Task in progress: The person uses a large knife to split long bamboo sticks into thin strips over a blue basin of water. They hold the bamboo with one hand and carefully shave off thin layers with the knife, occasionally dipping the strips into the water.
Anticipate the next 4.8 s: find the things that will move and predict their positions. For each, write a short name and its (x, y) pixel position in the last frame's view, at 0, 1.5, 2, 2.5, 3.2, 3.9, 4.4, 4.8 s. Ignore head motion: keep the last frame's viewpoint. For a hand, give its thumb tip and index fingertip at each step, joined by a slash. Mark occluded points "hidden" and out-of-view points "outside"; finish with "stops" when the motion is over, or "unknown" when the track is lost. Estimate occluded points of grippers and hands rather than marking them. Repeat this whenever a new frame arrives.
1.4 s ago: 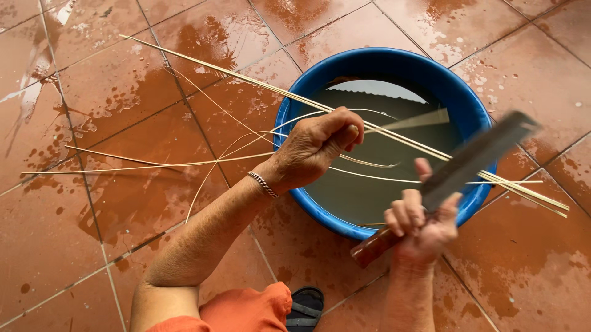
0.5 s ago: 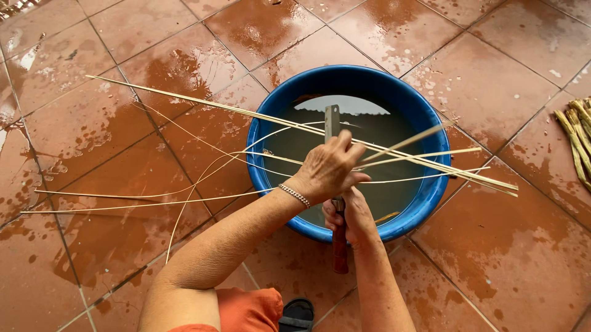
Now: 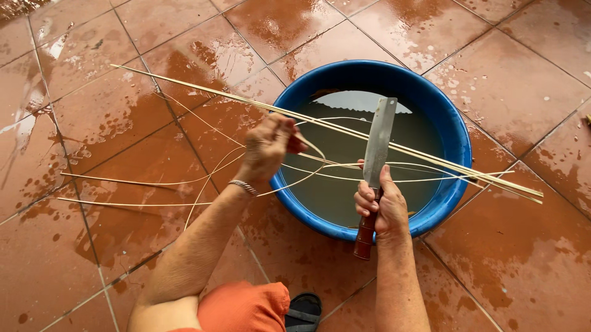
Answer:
large knife with red-brown wooden handle: (373, 175) (349, 193) (342, 194) (350, 193) (345, 196) (350, 194) (343, 189) (351, 186)
long bamboo strip: (300, 138) (331, 183) (326, 188) (327, 187) (326, 190) (327, 188) (337, 183) (340, 179)
left hand: (290, 120)/(296, 128) (327, 182)/(323, 184) (330, 187)/(324, 189) (324, 186)/(316, 191) (329, 190)/(321, 197) (329, 189)/(317, 198) (336, 181)/(319, 166) (337, 176)/(327, 162)
right hand: (389, 166)/(360, 165) (366, 184)/(328, 180) (358, 189)/(331, 188) (368, 184)/(327, 184) (362, 191)/(330, 190) (366, 185)/(328, 187) (359, 183)/(332, 189) (368, 180)/(338, 185)

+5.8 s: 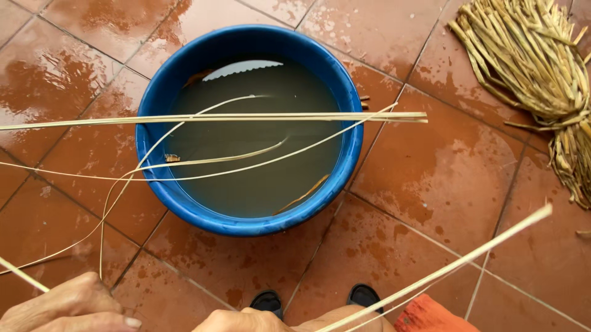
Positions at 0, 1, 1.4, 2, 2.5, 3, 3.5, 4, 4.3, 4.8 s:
large knife with red-brown wooden handle: (271, 240) (304, 182) (298, 168) (260, 189) (251, 192) (254, 191) (264, 172) (275, 159) (276, 154) (283, 149)
long bamboo strip: (319, 328) (194, 232) (208, 218) (233, 202) (209, 209) (216, 205) (187, 203) (209, 188) (211, 185) (201, 186)
left hand: outside/(127, 314) (187, 237)/(150, 252) (204, 223)/(169, 243) (233, 206)/(210, 216) (206, 210)/(194, 217) (216, 209)/(190, 223) (179, 204)/(175, 212) (206, 189)/(196, 197) (208, 188)/(190, 200) (200, 188)/(182, 200)
right hand: (305, 274)/(256, 281) (329, 188)/(274, 197) (319, 159)/(274, 168) (276, 186)/(237, 195) (273, 188)/(232, 198) (273, 190)/(232, 197) (285, 169)/(245, 176) (285, 145)/(258, 154) (284, 140)/(260, 147) (291, 136)/(270, 144)

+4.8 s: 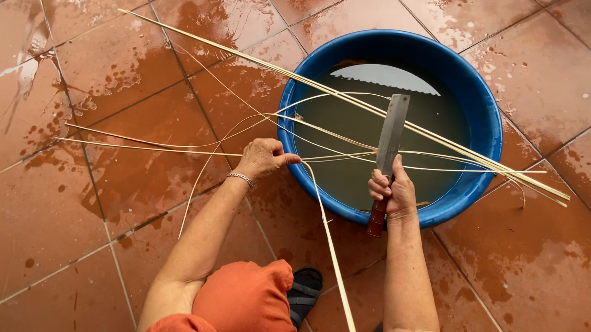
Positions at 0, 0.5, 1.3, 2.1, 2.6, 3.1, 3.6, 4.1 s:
large knife with red-brown wooden handle: (386, 164) (379, 165) (346, 186) (347, 185) (342, 185) stops
long bamboo strip: (301, 160) (312, 159) (354, 172) (350, 171) (352, 170) (349, 171) (350, 170) (345, 169)
left hand: (299, 162)/(279, 164) (299, 159)/(290, 164) (330, 174)/(323, 181) (321, 173)/(313, 178) stops
right hand: (401, 156)/(376, 155) (396, 158)/(360, 148) (363, 178)/(331, 175) (362, 173)/(326, 173) (358, 175)/(324, 173) (356, 175)/(324, 174) (363, 170)/(325, 171) (359, 173)/(326, 177)

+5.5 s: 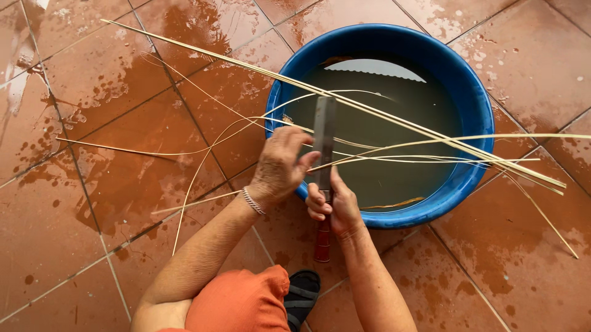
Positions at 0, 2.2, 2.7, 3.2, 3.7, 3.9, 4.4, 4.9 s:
large knife with red-brown wooden handle: (323, 175) (239, 242) (251, 231) (342, 199) (422, 176) (407, 178) (434, 180) (474, 196)
long bamboo strip: (346, 160) (274, 133) (322, 66) (280, 117) (275, 161) (264, 166) (291, 167) (279, 147)
thin split-off bamboo layer: hidden hidden hidden (326, 137) (311, 141) (311, 141) (311, 141) (295, 129)
left hand: (319, 159)/(311, 144) (444, 41)/(430, 53) (325, 67)/(324, 71) (245, 113)/(247, 112) (172, 150)/(177, 149) (156, 156)/(167, 151) (335, 172)/(331, 160) (320, 165)/(319, 167)
right hand: (338, 167)/(314, 175) (242, 247)/(238, 246) (255, 235)/(251, 227) (353, 197)/(329, 188) (435, 172)/(412, 157) (422, 168)/(398, 161) (450, 180)/(423, 162) (489, 201)/(461, 176)

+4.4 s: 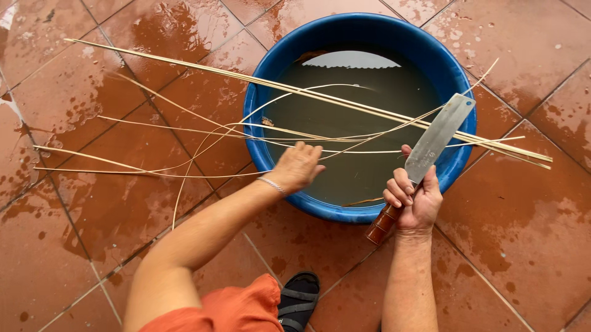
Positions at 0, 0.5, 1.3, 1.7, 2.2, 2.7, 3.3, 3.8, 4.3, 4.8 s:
large knife with red-brown wooden handle: (418, 166) (459, 177) (442, 169) (418, 169) (395, 167) (348, 177) (351, 179) stops
long bamboo strip: (277, 169) (265, 149) (219, 161) (211, 161) (193, 182) (169, 183) (166, 185) (163, 199) (163, 174) (163, 175)
thin split-off bamboo layer: (286, 140) (276, 130) (302, 150) stops
left hand: (321, 168)/(316, 156) (309, 162)/(307, 164) (294, 150)/(295, 151) (271, 148)/(275, 149) (263, 165)/(267, 166) (323, 173)/(321, 170) (320, 174)/(318, 174) (322, 174)/(324, 174) (323, 177)/(323, 177) (322, 179)/(322, 180)
right hand: (434, 164)/(405, 149) (473, 181)/(443, 159) (456, 173)/(417, 155) (435, 172)/(396, 157) (411, 169)/(375, 151) (368, 176)/(332, 164) (369, 183)/(330, 171) (372, 180)/(333, 170) (372, 185)/(331, 174) (370, 188)/(330, 176)

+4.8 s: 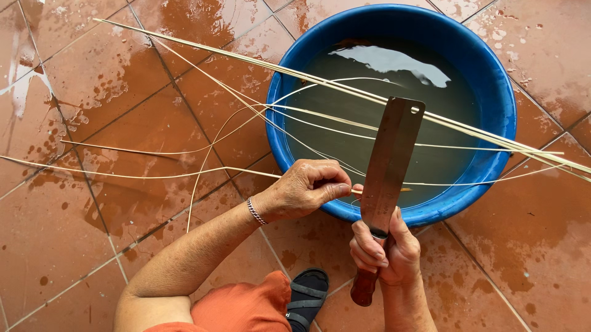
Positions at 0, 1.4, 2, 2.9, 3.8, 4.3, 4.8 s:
large knife with red-brown wooden handle: (381, 197) (384, 195) (401, 188) (395, 188) (363, 222) (387, 245) (412, 268)
long bamboo strip: (185, 175) (183, 167) (187, 180) (201, 189) (238, 168) (265, 176) (250, 199)
left hand: (349, 191)/(348, 192) (354, 194)/(352, 187) (347, 191)/(344, 186) (341, 190)/(342, 189) (338, 241)/(327, 232) (317, 321)/(301, 316) (351, 313)/(335, 304)
right hand: (401, 206)/(358, 189) (401, 210)/(355, 190) (416, 200)/(370, 182) (409, 197)/(366, 186) (384, 237)/(340, 237) unknown

